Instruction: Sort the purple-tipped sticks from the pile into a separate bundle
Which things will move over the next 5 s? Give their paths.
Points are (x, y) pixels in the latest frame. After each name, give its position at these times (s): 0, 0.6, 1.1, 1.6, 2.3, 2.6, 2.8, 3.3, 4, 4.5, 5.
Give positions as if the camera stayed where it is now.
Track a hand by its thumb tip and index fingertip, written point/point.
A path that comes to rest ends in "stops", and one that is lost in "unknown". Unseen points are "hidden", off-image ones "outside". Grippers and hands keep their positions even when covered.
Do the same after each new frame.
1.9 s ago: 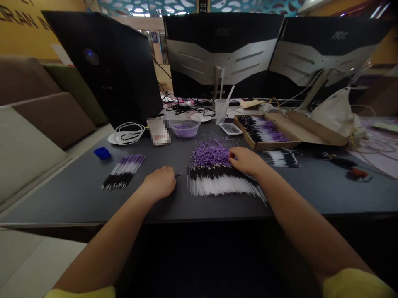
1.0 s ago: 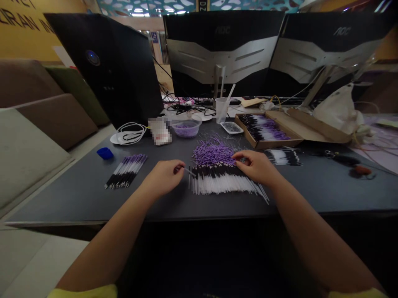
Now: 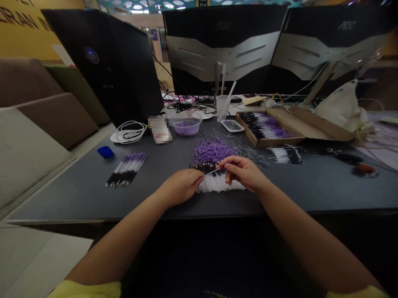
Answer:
thin black-and-clear stick with purple tip: (209, 174) (208, 175) (208, 179) (209, 182) (206, 177) (206, 178) (206, 178) (208, 179) (210, 177) (213, 182) (208, 174)
left hand: (203, 179)/(204, 180) (204, 181)/(205, 181) (208, 185)/(201, 189) (207, 186)/(199, 191) (202, 180)/(202, 180) (202, 180)/(202, 179) (202, 181)/(202, 180) (202, 181)/(206, 180) (208, 188)/(209, 187) (211, 191)/(212, 190) (203, 188)/(211, 184)
right hand: (224, 165)/(220, 166) (223, 165)/(219, 166) (214, 179)/(209, 180) (213, 182)/(207, 185) (262, 161)/(261, 163) (265, 168)/(264, 170) (264, 166)/(264, 168) (253, 161)/(253, 162) (216, 180)/(213, 178) (221, 183)/(219, 182) (224, 163)/(225, 160)

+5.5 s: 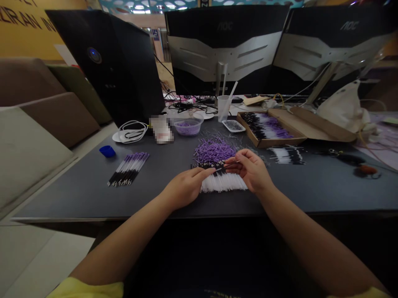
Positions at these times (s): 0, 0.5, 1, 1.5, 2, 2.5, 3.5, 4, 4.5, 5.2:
thin black-and-clear stick with purple tip: (218, 169) (219, 165) (218, 166) (218, 166) (226, 174) (217, 171) (175, 171) (126, 166) hidden hidden
left hand: (200, 180)/(214, 170) (199, 179)/(212, 168) (197, 178)/(209, 168) (197, 179)/(210, 169) (208, 186)/(215, 178) (208, 177)/(207, 177) (175, 151)/(176, 146) (137, 140)/(137, 144) (134, 147)/(131, 148) (193, 176)/(194, 173)
right hand: (235, 154)/(238, 158) (238, 151)/(241, 154) (237, 153)/(239, 155) (233, 156)/(234, 157) (216, 184)/(214, 179) (229, 167)/(229, 165) (222, 173)/(221, 181) (225, 170)/(220, 181) (225, 169)/(221, 182) (242, 157)/(241, 158)

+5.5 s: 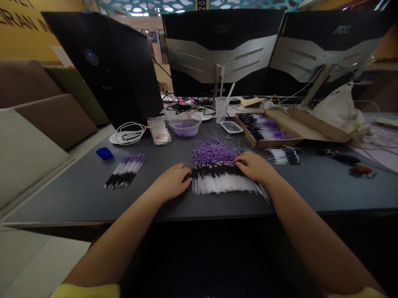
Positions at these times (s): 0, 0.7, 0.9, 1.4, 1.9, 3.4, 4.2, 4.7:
thin black-and-clear stick with purple tip: (191, 179) (187, 170) (187, 167) (188, 160) (197, 166) (209, 178) (210, 180) (206, 176)
left hand: (191, 178)/(192, 177) (184, 175)/(182, 177) (185, 170)/(186, 169) (189, 169)/(192, 163) (193, 170)/(196, 168) (200, 181)/(205, 179) (198, 184)/(205, 182) (200, 180)/(204, 176)
right hand: (237, 163)/(235, 163) (234, 160)/(233, 162) (234, 160)/(234, 162) (244, 156)/(242, 157) (229, 164)/(223, 164) (217, 181)/(213, 182) (217, 182)/(212, 185) (238, 162)/(235, 163)

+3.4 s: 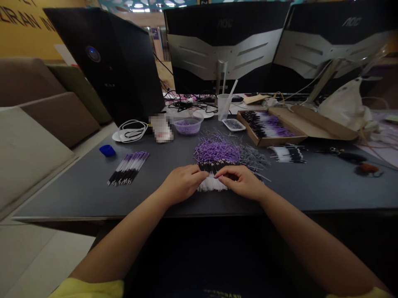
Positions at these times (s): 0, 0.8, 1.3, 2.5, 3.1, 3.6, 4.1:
right hand: (219, 179)/(214, 179) (218, 180)/(213, 183) (240, 160)/(237, 160) (253, 154)/(247, 153) (254, 152)/(247, 153) (249, 155)/(248, 157) (249, 154)/(251, 153)

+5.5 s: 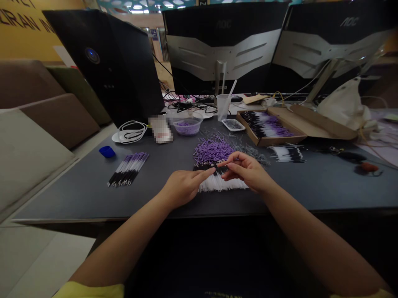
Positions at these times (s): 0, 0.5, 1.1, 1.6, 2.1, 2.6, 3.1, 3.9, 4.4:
thin black-and-clear stick with purple tip: (216, 168) (216, 164) (218, 168) (214, 172) (203, 168) (166, 162) hidden hidden hidden
left hand: (197, 180)/(213, 170) (197, 179)/(212, 167) (199, 180)/(213, 168) (203, 177)/(205, 174) (188, 159)/(183, 153) (166, 146)/(166, 140) unknown
right hand: (228, 165)/(229, 163) (231, 160)/(233, 158) (222, 169)/(222, 167) (226, 165)/(227, 171) (219, 178)/(225, 184) (224, 172)/(229, 181) (223, 170)/(229, 179) (241, 155)/(244, 161) (245, 160)/(239, 156)

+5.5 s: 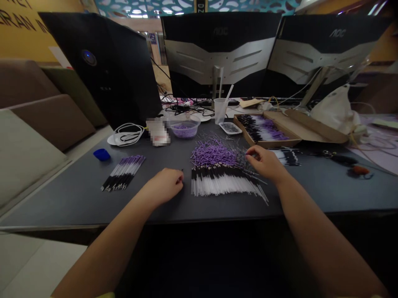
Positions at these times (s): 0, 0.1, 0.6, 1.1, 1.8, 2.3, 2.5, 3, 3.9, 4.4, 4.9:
thin black-and-clear stick with purple tip: (182, 172) (183, 172) (201, 171) (208, 179) (208, 182) (207, 180) (208, 182) (208, 186) (208, 173) (208, 181) (209, 182)
left hand: (179, 182)/(181, 185) (181, 180)/(183, 184) (198, 175)/(199, 176) (203, 183)/(202, 184) (206, 187)/(204, 187) (203, 188)/(203, 189) (203, 189)/(203, 190) (199, 190)/(200, 196) (201, 182)/(204, 175) (202, 184)/(206, 181) (201, 183)/(206, 178)
right hand: (246, 157)/(246, 156) (246, 157)/(246, 155) (229, 163)/(229, 164) (219, 173)/(215, 174) (217, 179)/(212, 178) (215, 184)/(210, 184) (216, 183)/(210, 183) (213, 184)/(209, 186) (244, 161)/(242, 164) (250, 166)/(252, 168) (253, 160)/(253, 162)

